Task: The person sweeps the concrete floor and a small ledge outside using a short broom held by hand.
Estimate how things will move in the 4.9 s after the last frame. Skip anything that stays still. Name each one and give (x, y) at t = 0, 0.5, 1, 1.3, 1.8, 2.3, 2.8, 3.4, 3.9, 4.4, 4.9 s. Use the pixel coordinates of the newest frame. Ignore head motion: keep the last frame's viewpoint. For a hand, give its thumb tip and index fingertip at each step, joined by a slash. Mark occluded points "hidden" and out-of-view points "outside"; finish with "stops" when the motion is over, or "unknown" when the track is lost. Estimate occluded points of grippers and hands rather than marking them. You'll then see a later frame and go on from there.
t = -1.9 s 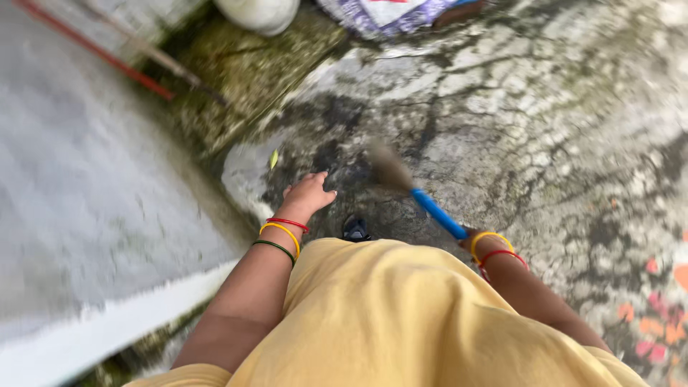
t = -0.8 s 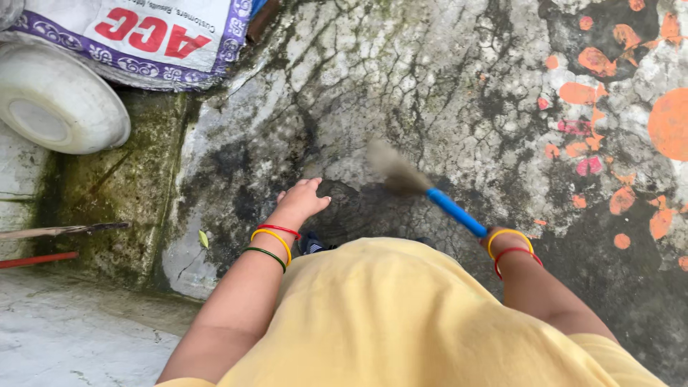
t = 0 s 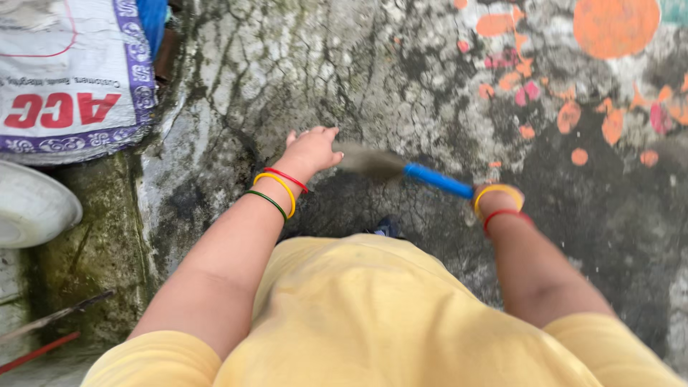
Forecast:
short grass broom with blue handle: (411, 171) (525, 116) (449, 147) (425, 44) (523, 172) (516, 84) (629, 144) (621, 51) outside outside outside
left hand: (340, 157)/(335, 129) (365, 121)/(366, 93) (366, 80)/(377, 59) (366, 64)/(378, 45) (402, 64)/(418, 47) (446, 51)/(455, 34) (545, 52)/(555, 35) outside outside outside outside
right hand: (478, 200)/(478, 194) (521, 202)/(529, 209) (437, 182)/(441, 189) (433, 128)/(448, 128) (475, 207)/(479, 213) (490, 145)/(491, 154) (562, 209)/(568, 217) (595, 114)/(594, 122) (664, 127)/(668, 136) outside outside

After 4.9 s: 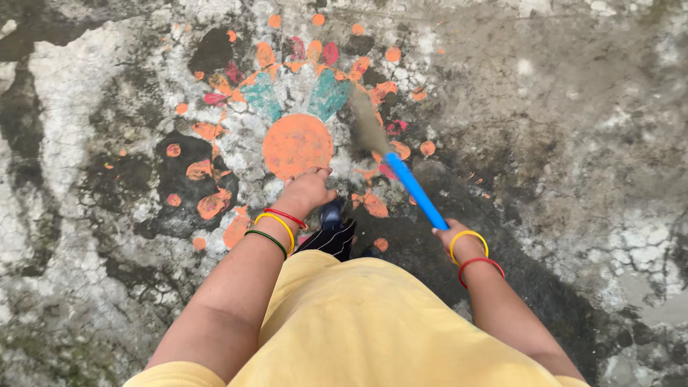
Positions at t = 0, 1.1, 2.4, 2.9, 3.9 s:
short grass broom with blue handle: (392, 160) (402, 70) outside outside outside
left hand: (333, 195)/(329, 170) (322, 67)/(320, 53) outside outside outside
right hand: (434, 231)/(440, 226) (437, 137)/(445, 136) (509, 23)/(518, 25) outside outside

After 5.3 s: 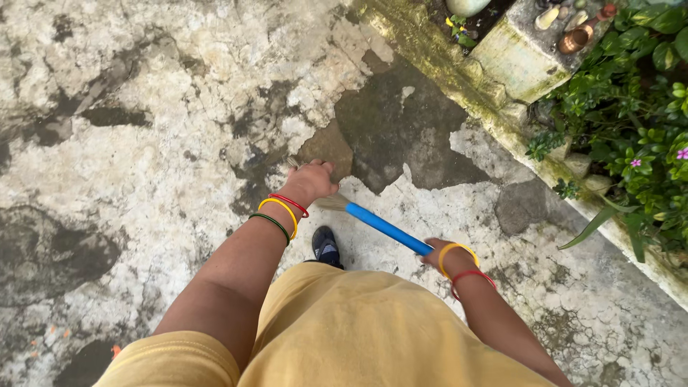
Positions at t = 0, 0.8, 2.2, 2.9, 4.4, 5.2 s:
short grass broom with blue handle: (354, 210) (367, 155) (342, 78) (263, 71) outside outside
left hand: (336, 188)/(330, 167) (316, 153)/(302, 138) (294, 87)/(277, 78) (219, 84)/(206, 80) outside outside
right hand: (423, 260)/(426, 240) (425, 186)/(428, 184) (431, 91)/(422, 73) (331, 72)/(329, 69) outside outside

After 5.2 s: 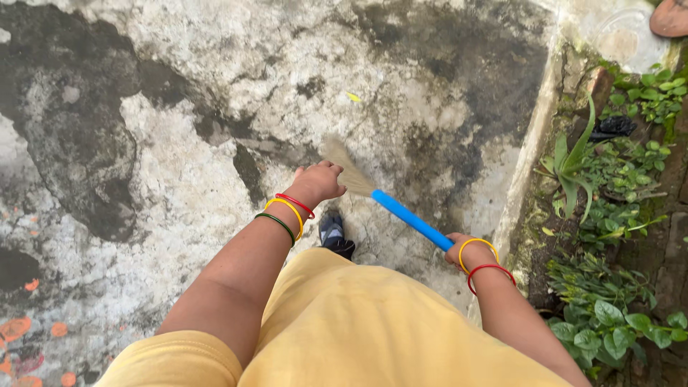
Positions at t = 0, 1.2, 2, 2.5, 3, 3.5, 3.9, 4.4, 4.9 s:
short grass broom with blue handle: (380, 197) (414, 75) (497, 37) outside outside outside outside outside outside
small yellow-green leaf: (353, 97) (327, 59) (342, 56) stops
left hand: (343, 189)/(341, 168) (397, 64)/(386, 53) outside outside outside outside outside outside outside
right hand: (450, 261)/(446, 242) (493, 124)/(498, 114) (521, 86)/(526, 85) (572, 32)/(566, 26) outside outside outside outside outside

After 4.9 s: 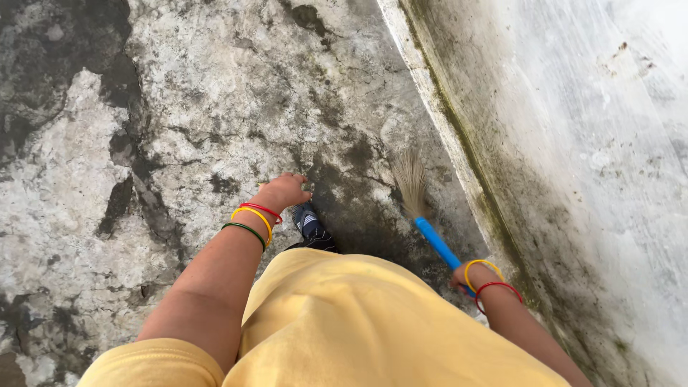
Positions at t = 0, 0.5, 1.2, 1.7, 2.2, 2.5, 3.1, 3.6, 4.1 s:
short grass broom with blue handle: (421, 224) (296, 158) (395, 112) (333, 46) (404, 18) outside outside outside outside
left hand: (308, 197)/(304, 180) (255, 173)/(251, 160) (263, 134)/(257, 122) (294, 70)/(283, 61) (302, 33)/(292, 27) outside outside outside outside
right hand: (452, 286)/(462, 289) (379, 208)/(384, 205) (418, 150)/(423, 147) (430, 73)/(419, 57) (439, 56)/(442, 56) outside outside outside outside

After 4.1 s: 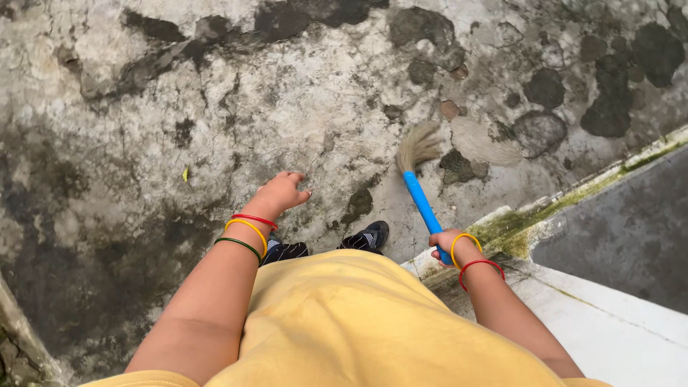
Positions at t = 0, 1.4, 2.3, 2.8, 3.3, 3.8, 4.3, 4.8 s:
short grass broom with blue handle: (410, 177) (216, 162) (196, 76) (85, 142) (121, 57) outside outside outside
small yellow-green leaf: (185, 173) (185, 173) (239, 15) outside stops
left hand: (309, 195)/(302, 176) (149, 242)/(142, 226) (82, 185)/(75, 180) (35, 133)/(32, 125) outside outside outside outside
right hand: (429, 244)/(433, 245) (271, 196)/(282, 189) (227, 104)/(239, 105) (144, 121)/(150, 116) (147, 82)/(164, 83) (51, 52)/(64, 49) outside outside

